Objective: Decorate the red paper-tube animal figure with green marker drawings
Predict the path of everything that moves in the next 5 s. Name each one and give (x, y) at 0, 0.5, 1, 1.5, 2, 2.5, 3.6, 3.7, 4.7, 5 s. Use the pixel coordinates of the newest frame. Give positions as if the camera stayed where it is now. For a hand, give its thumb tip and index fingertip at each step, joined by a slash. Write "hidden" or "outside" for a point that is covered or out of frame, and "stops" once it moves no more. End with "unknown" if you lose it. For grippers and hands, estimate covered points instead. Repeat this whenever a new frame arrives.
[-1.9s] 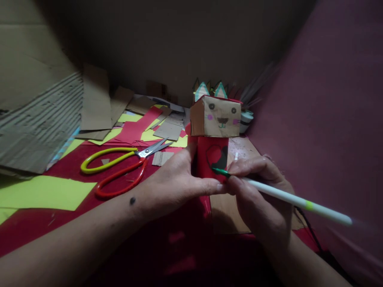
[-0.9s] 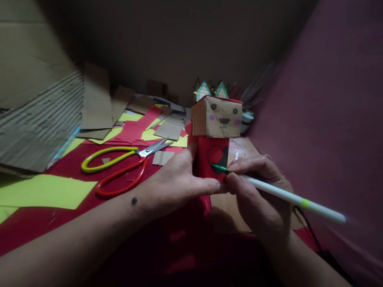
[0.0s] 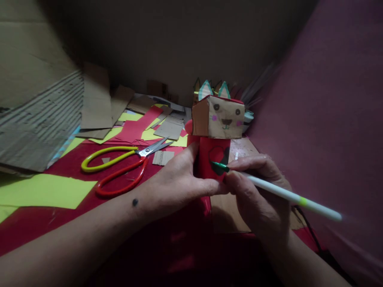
left hand: (234, 190)/(231, 162) (233, 189)/(229, 160) (230, 189)/(229, 159) (231, 189)/(227, 150) (230, 189)/(227, 151) (232, 191)/(228, 150) (237, 191)/(226, 154) (238, 192)/(227, 157) (234, 192)/(228, 154) (232, 195)/(225, 156)

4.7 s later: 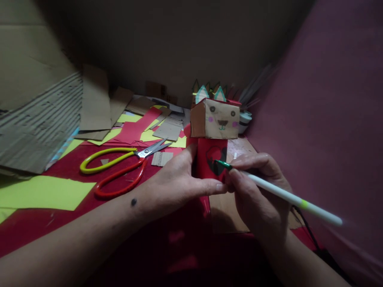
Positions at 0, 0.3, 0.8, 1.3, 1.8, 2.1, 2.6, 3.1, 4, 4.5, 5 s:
white marker with green tip: (278, 191) (277, 191) (283, 190) (282, 192) (282, 194) (284, 192) (285, 193) (284, 194) (284, 194) stops
left hand: (232, 192)/(226, 154) (230, 194)/(223, 157) (230, 193)/(224, 154) (232, 192)/(224, 155) (232, 195)/(226, 154) (233, 191)/(225, 153) (232, 191)/(225, 152) (234, 192)/(226, 151) (228, 191)/(225, 154) (226, 190)/(223, 156) (222, 192)/(224, 155)
right hand: (229, 173)/(236, 170) (227, 174)/(234, 172) (234, 171)/(240, 169) (232, 172)/(239, 170) (231, 173)/(237, 170) (234, 169)/(240, 168) (235, 171)/(241, 169) (233, 171)/(240, 169) (234, 171)/(241, 169) (234, 168)/(243, 166) (236, 166)/(244, 164)

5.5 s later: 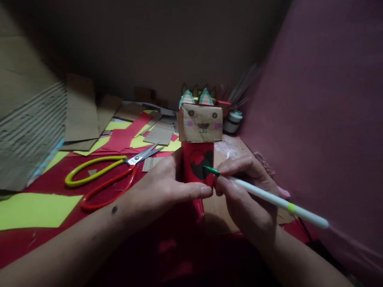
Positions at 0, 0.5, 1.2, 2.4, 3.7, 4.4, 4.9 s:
red paper-tube animal figure with cardboard head and teal ears: (199, 147) (199, 147) (199, 147) (199, 149) (183, 137) (183, 141) (184, 141)
white marker with green tip: (266, 195) (265, 196) (259, 193) (265, 193) (237, 170) (238, 182) (234, 184)
left hand: (213, 192)/(212, 156) (217, 188)/(211, 157) (217, 188)/(212, 154) (218, 190)/(211, 156) (197, 165)/(194, 149) (197, 167)/(194, 155) (200, 167)/(197, 154)
right hand: (216, 178)/(222, 178) (215, 178)/(219, 175) (210, 178)/(214, 177) (216, 174)/(220, 172) (194, 158)/(200, 156) (195, 164)/(197, 164) (191, 167)/(194, 166)

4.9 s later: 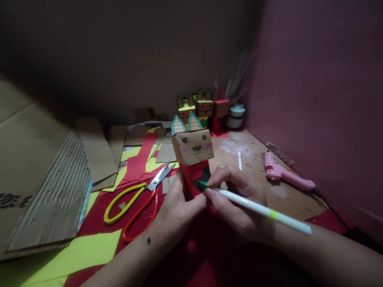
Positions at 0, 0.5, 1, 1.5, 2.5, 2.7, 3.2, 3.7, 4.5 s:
right hand: (208, 193)/(211, 193) (209, 191)/(212, 193) (211, 188)/(214, 189) (211, 188)/(213, 189) (213, 188)/(215, 187) (211, 188)/(213, 189) (213, 188)/(215, 187) (213, 187)/(216, 186) (212, 192)/(214, 193)

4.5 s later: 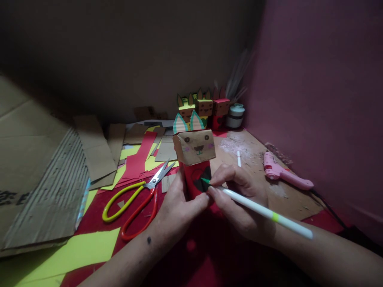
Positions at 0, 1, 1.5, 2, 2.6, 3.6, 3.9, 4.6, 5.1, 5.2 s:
right hand: (211, 190)/(214, 191) (212, 185)/(216, 185) (212, 183)/(216, 183) (211, 183)/(214, 181) (210, 189)/(211, 188) (209, 186)/(211, 185) (209, 188)/(211, 186) (210, 188)/(212, 187) (210, 188)/(212, 187) (209, 191)/(210, 189)

